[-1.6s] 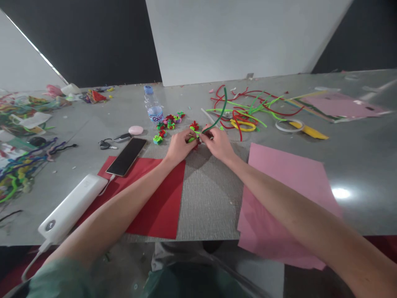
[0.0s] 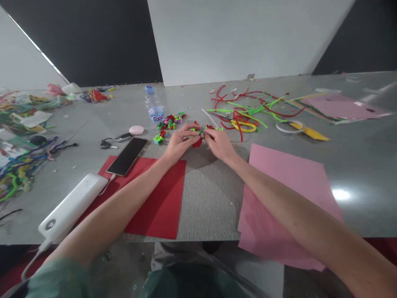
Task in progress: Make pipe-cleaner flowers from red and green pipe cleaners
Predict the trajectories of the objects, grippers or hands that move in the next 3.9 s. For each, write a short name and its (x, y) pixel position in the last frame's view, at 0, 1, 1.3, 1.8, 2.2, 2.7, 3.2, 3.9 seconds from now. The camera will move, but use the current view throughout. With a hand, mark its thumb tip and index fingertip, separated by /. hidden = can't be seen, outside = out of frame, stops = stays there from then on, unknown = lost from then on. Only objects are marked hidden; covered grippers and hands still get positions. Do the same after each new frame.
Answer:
left hand: (200, 138)/(203, 139) (198, 138)/(199, 138) (198, 139)/(195, 139) (198, 140)/(195, 133) (197, 140)/(194, 136) (192, 143)/(192, 137) (193, 143)/(192, 136) (200, 146)/(199, 137)

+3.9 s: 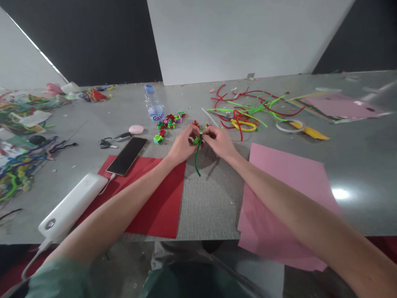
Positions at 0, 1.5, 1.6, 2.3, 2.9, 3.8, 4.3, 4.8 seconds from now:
left hand: (200, 145)/(199, 137) (198, 139)/(201, 144) (198, 140)/(201, 144) (201, 133)/(197, 138) (200, 133)/(197, 139) (200, 134)/(199, 139) (195, 132)/(195, 139) (195, 131)/(187, 143)

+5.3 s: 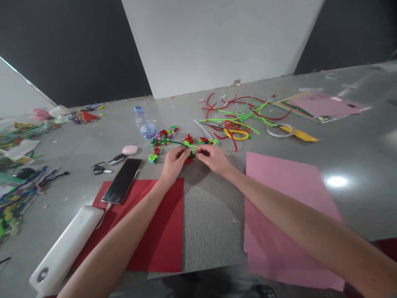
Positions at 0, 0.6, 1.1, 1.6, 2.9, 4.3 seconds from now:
right hand: (195, 155)/(197, 158) (198, 153)/(187, 147) (194, 151)/(191, 152) (196, 148)/(194, 153) (194, 151)/(196, 153) (196, 154)/(192, 153)

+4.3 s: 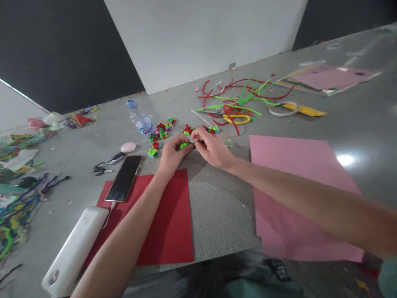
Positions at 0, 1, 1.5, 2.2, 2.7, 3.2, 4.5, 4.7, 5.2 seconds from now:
right hand: (197, 143)/(193, 142) (201, 136)/(197, 138) (196, 139)/(194, 143) (197, 139)/(198, 144) (196, 140)/(192, 145) (194, 143)/(193, 147) (195, 141)/(193, 143) (195, 141)/(193, 143) (193, 144)/(192, 145)

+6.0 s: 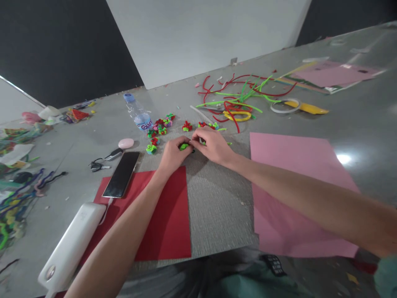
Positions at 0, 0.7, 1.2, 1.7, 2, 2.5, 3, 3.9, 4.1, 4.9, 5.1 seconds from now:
left hand: (191, 147)/(193, 148) (189, 147)/(189, 150) (190, 147)/(187, 151) (193, 146)/(187, 152) (192, 147)/(184, 151) (191, 148)/(185, 152) (193, 154)/(189, 158) (188, 154)/(180, 155) (190, 147)/(188, 151) (197, 153)/(193, 158) (197, 154)/(196, 156)
right hand: (190, 142)/(195, 144) (192, 139)/(195, 143) (195, 142)/(196, 144) (196, 142)/(196, 144) (194, 144)/(194, 143) (192, 146)/(192, 145) (198, 151)/(200, 152) (192, 150)/(190, 156) (196, 144)/(197, 145) (202, 150)/(203, 152) (202, 150)/(202, 153)

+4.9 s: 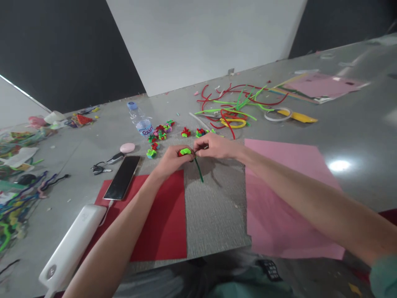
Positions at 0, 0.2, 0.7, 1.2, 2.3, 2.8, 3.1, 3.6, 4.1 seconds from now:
red and green pipe-cleaner flower: (186, 152) (186, 153) (182, 148) (182, 148) (184, 149) (185, 150) (188, 146) (189, 146) (190, 143)
left hand: (195, 157)/(191, 162) (194, 159)/(193, 161) (190, 148)/(189, 152) (191, 150)/(187, 154) (187, 151)/(188, 152) (193, 150)/(191, 154) (187, 145)/(188, 143) (188, 144)/(189, 140) (187, 142)/(187, 137)
right hand: (199, 155)/(200, 156) (200, 155)/(199, 158) (194, 156)/(202, 158) (197, 148)/(206, 150) (198, 148)/(206, 151) (195, 150)/(199, 153) (196, 144)/(201, 148) (191, 147)/(201, 150) (194, 146)/(199, 147)

